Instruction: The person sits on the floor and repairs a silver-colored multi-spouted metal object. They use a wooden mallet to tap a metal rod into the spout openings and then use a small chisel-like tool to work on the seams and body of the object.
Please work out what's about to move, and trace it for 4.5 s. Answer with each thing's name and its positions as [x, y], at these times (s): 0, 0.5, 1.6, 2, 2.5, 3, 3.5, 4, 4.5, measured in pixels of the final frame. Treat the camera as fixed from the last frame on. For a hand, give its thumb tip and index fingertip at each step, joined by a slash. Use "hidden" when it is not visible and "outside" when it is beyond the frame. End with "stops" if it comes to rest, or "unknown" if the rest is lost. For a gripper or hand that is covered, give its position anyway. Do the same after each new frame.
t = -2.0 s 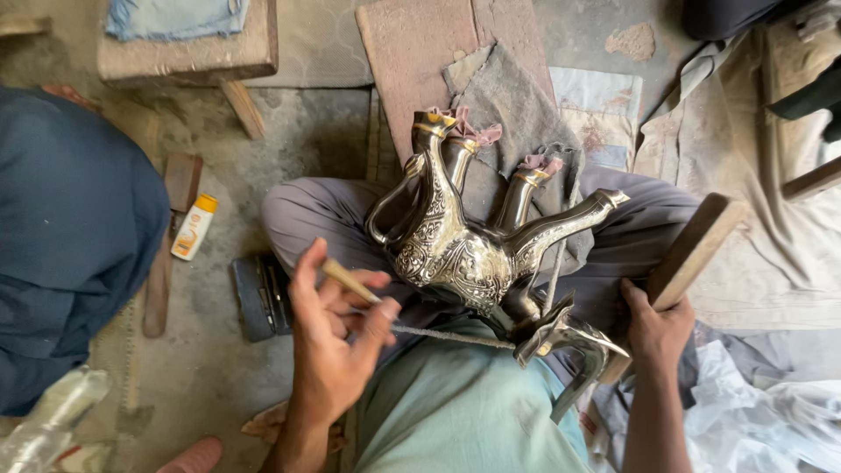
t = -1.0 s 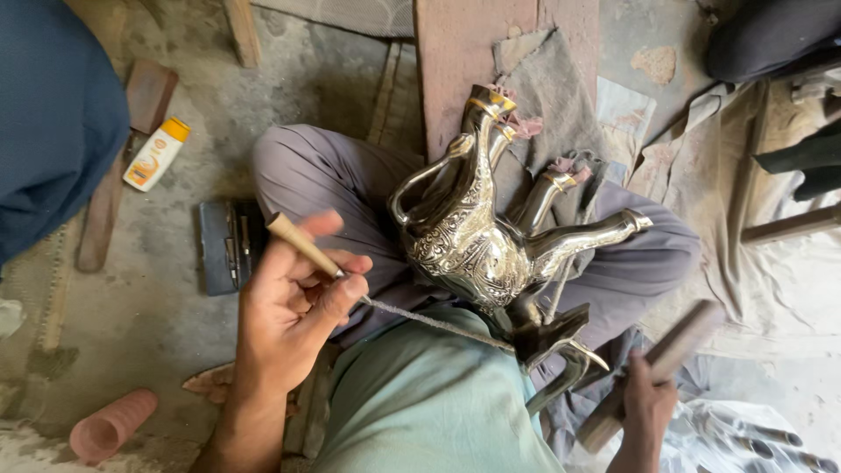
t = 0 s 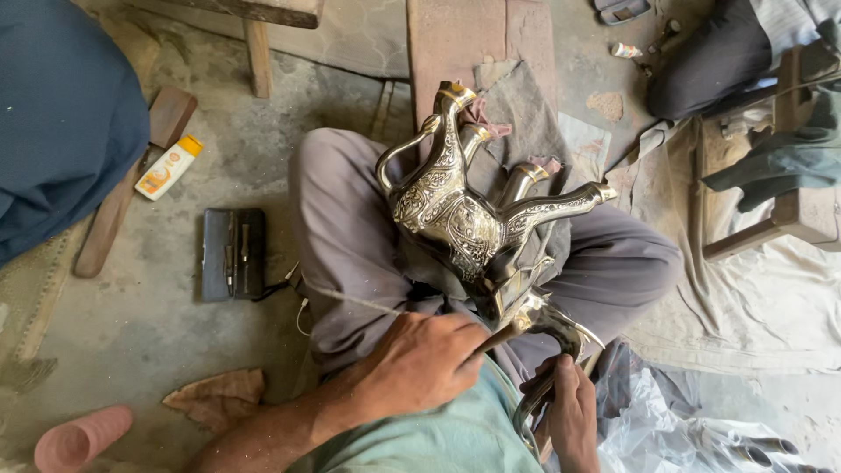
silver metal elephant figurine: [467, 230] [451, 232] [459, 242] [481, 274] [541, 226] [475, 232] [472, 261] [478, 225] [460, 259]
small wooden-handled chisel: [497, 338] [435, 100] [363, 155] [392, 100] [339, 112] [374, 141] [358, 205] [473, 274] [497, 171]
white rope: [519, 292] [486, 173] [459, 189] [478, 168] [397, 109] [440, 137] stops
left hand: [475, 358]/[472, 346] [432, 127]/[417, 125] [386, 150]/[380, 147] [393, 111]/[386, 116] [353, 130]/[370, 133] [386, 154]/[391, 164] [375, 210]/[379, 211] [444, 257]/[451, 226] [437, 326]/[438, 295]
right hand: [569, 359]/[541, 371] [546, 361]/[575, 382] [474, 331]/[572, 275] [562, 333]/[610, 244] [590, 308]/[570, 307] [499, 288]/[463, 300] [524, 312]/[510, 335] [472, 311]/[458, 265] [495, 179]/[498, 167]

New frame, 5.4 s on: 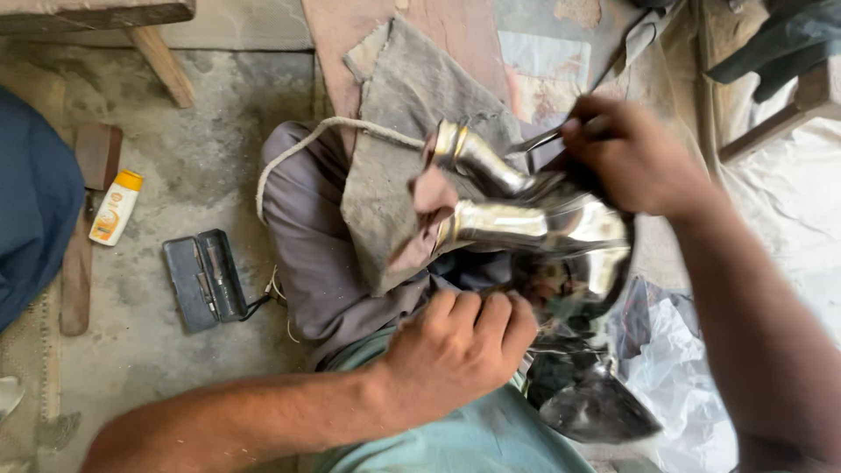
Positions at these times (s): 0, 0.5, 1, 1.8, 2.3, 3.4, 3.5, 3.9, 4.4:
silver metal elephant figurine: [565, 256] [452, 133] [450, 167] [502, 182] [546, 156] stops
small wooden-handled chisel: [591, 127] [597, 100] [590, 211] [590, 223] [586, 212] [586, 235] [582, 239] [585, 250] [590, 260]
left hand: [506, 318]/[505, 297] [425, 12]/[433, 25] unknown
right hand: [571, 126]/[570, 136] [588, 80]/[571, 92] [574, 192]/[552, 188] [562, 218]/[564, 207] [547, 208]/[557, 200] [543, 218]/[560, 220] [541, 224]/[560, 226] [538, 235]/[560, 231] [550, 251]/[559, 252]

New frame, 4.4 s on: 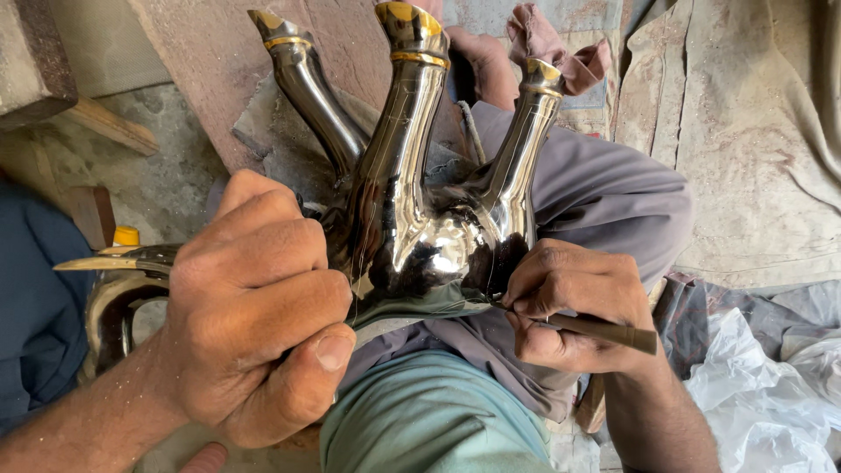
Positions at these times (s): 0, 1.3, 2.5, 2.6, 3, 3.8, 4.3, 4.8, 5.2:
silver metal elephant figurine: [407, 250] [408, 253] [422, 246] [426, 247] [414, 254] [389, 259] [392, 258] [408, 256] [406, 256]
small wooden-handled chisel: [585, 327] [607, 274] [559, 352] [569, 343] [604, 258] [608, 265] [606, 299] [594, 329] [594, 256]
left hand: [341, 338]/[312, 338] [345, 341]/[335, 328] [355, 322]/[334, 314] [357, 322]/[336, 315] [356, 345]/[334, 328] [367, 369]/[333, 366] [362, 359]/[339, 355] [364, 357]/[345, 345] [363, 364]/[340, 351]
right hand: [521, 317]/[540, 314] [546, 258]/[565, 264] [522, 309]/[536, 318] [528, 303]/[543, 307] [547, 251]/[561, 237] [543, 255]/[558, 258] [548, 276]/[561, 279] [540, 287]/[554, 298] [530, 242]/[548, 244]

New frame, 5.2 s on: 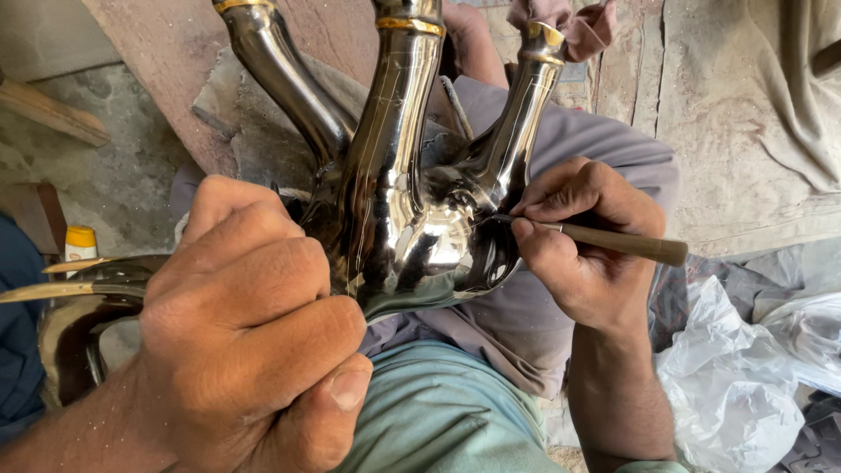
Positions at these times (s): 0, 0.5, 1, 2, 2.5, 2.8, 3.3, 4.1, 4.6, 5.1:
silver metal elephant figurine: [401, 243] [400, 245] [404, 246] [362, 261] [348, 260] [351, 259] [352, 252] [381, 241] [387, 235] [376, 231]
small wooden-handled chisel: [594, 236] [592, 283] [586, 310] [520, 334] [499, 338] [490, 354] [487, 380] [510, 313] [502, 320] [481, 342]
left hand: [360, 367]/[332, 353] [349, 360]/[323, 348] [354, 360]/[335, 345] [356, 395]/[317, 388] [357, 383]/[304, 386] [354, 378]/[307, 382] [359, 375]/[309, 379] [372, 377]/[327, 374] [380, 377]/[334, 374] [372, 366]/[323, 370]
right hand: [527, 225]/[545, 226] [526, 261]/[547, 265] [519, 287]/[540, 288] [469, 290]/[483, 282] [451, 300]/[465, 291] [442, 314]/[459, 307] [436, 322]/[451, 320] [469, 275]/[476, 268] [452, 280]/[460, 272] [421, 304]/[443, 293]

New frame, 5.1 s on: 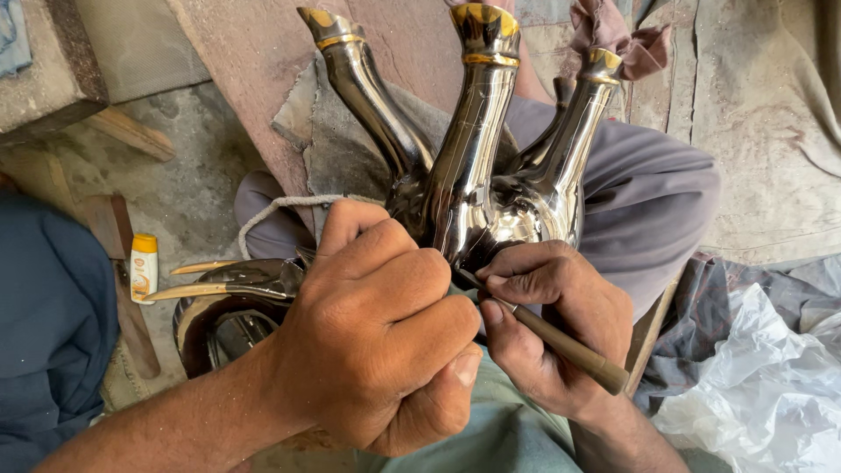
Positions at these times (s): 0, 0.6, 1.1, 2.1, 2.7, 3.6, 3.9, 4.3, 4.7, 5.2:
silver metal elephant figurine: [467, 230] [464, 234] [471, 231] [474, 222] [486, 223] [496, 220] [498, 217] [504, 223] [504, 244] [482, 311]
small wooden-handled chisel: [549, 334] [562, 358] [588, 308] [566, 330] [560, 357] [575, 321] [566, 326] [562, 346] [698, 299] [663, 292]
left hand: [469, 348]/[420, 353] [474, 353]/[425, 360] [478, 356]/[430, 356] [478, 351]/[432, 351] [488, 347]/[445, 345] [488, 351]/[441, 354] [489, 351]/[442, 351] [495, 350]/[449, 351] [486, 349]/[445, 340] [442, 445]/[394, 427]
right hand: [490, 298]/[511, 289] [499, 323]/[509, 319] [544, 274]/[553, 267] [513, 295]/[527, 290] [503, 313]/[522, 308] [528, 278]/[539, 277] [515, 288]/[536, 287] [502, 315]/[520, 306] [630, 265]/[629, 253] [645, 262]/[609, 234]

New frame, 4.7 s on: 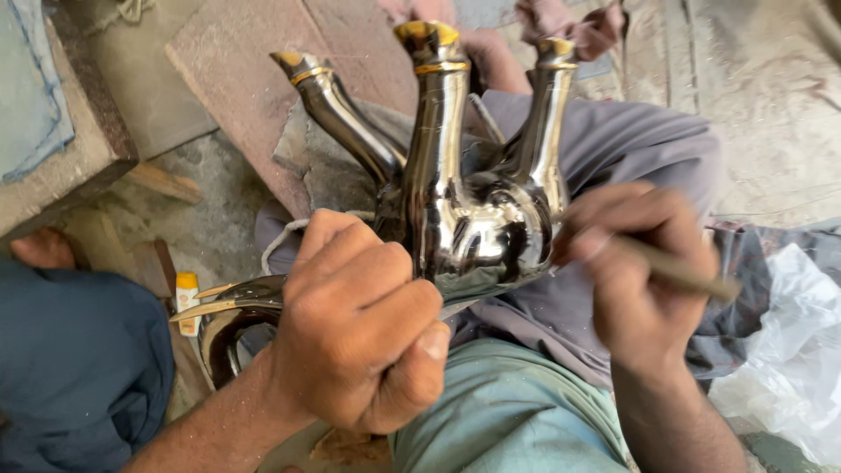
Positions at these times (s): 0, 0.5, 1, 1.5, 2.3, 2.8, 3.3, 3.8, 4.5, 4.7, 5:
silver metal elephant figurine: [447, 236] [448, 300] [361, 364] [390, 361] [445, 256] [382, 303] [426, 305] [540, 254] [459, 305] [428, 324] [336, 383]
small wooden-handled chisel: [657, 263] [640, 260] [531, 269] [470, 194] [558, 219] [346, 359] [493, 370] [475, 299] [453, 211] [374, 286] [339, 337]
left hand: [438, 333]/[406, 330] [398, 420]/[370, 412] outside outside [511, 468]/[461, 435] [337, 383]/[326, 363] [329, 376]/[320, 355] [374, 339]/[353, 320] outside/[359, 430] [411, 348]/[375, 319] [389, 372]/[357, 364]
right hand: [589, 239]/[589, 228] [613, 234]/[579, 212] [496, 242]/[479, 220] [418, 176]/[416, 169] [512, 190]/[492, 179] [328, 355]/[319, 313] [428, 353]/[470, 306] outside/[646, 300] [404, 218]/[442, 225] [325, 297]/[374, 281] [278, 350]/[317, 286]

